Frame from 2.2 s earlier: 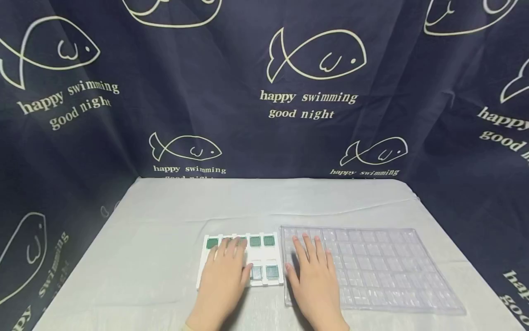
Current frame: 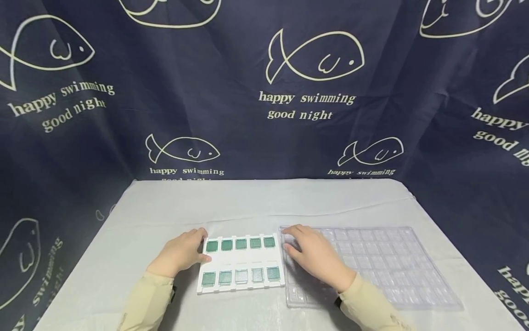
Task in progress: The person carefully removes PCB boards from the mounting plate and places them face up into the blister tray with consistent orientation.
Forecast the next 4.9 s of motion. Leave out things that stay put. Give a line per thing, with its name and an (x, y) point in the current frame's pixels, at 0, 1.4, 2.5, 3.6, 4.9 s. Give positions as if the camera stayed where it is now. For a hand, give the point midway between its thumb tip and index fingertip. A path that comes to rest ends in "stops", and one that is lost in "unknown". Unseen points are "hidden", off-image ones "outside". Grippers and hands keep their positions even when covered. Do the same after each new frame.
small green square PCB: (269, 242) (269, 242) (270, 241) (272, 239) (287, 232)
right hand: (288, 238) (272, 245) (272, 245) (275, 242) (290, 236)

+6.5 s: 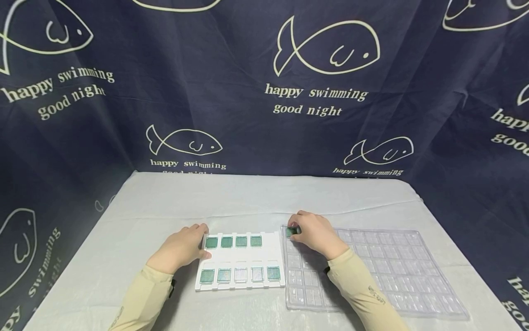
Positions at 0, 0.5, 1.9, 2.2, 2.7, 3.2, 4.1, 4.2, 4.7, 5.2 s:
right hand: (295, 235) (296, 235) (291, 233) (283, 233) (271, 236) (261, 239) (260, 245) stops

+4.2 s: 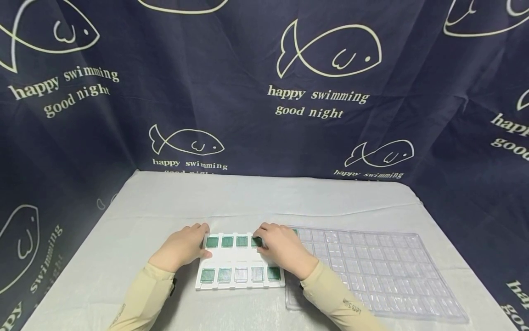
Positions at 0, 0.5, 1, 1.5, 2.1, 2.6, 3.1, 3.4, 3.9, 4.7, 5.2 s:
small green square PCB: (256, 241) (256, 241) (256, 241) (256, 241) (256, 240) (256, 240) (259, 242) (263, 241) (269, 241) (287, 241) (290, 244)
right hand: (260, 244) (260, 244) (261, 244) (260, 242) (260, 243) (260, 243) (262, 245) (267, 244) (272, 245) (291, 244) (294, 247)

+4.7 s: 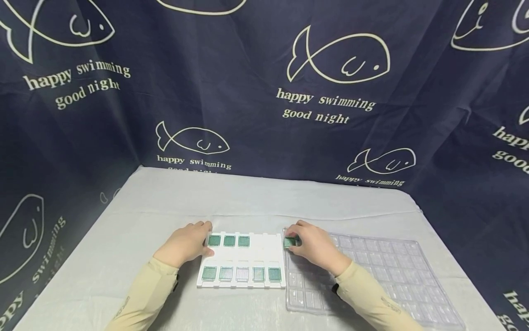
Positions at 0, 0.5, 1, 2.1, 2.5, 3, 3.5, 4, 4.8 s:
right hand: (293, 245) (296, 249) (298, 250) (298, 250) (298, 251) (296, 252) (292, 256) (283, 251) (262, 241)

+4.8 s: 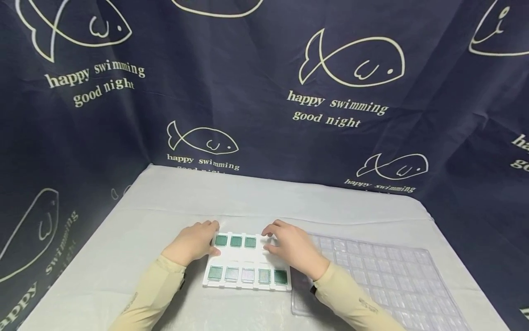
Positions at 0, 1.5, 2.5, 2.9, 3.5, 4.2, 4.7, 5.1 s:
small green square PCB: (250, 242) (250, 242) (250, 241) (250, 240) (251, 240) (256, 240) (259, 242) (263, 241)
right hand: (269, 243) (254, 244) (254, 242) (253, 242) (255, 242) (259, 243) (263, 243) (267, 244)

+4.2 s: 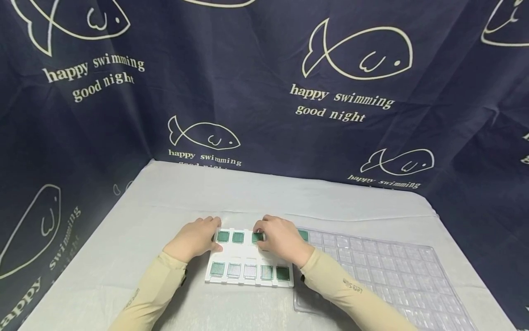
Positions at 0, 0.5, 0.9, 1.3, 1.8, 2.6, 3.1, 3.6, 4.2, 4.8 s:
small green square PCB: (258, 237) (261, 238) (265, 238) (270, 238) (277, 237) (285, 235) (293, 236) (297, 241) (301, 252) (303, 261)
right hand: (261, 240) (265, 240) (269, 240) (275, 241) (280, 240) (289, 238) (295, 240) (300, 243) (304, 255) (306, 264)

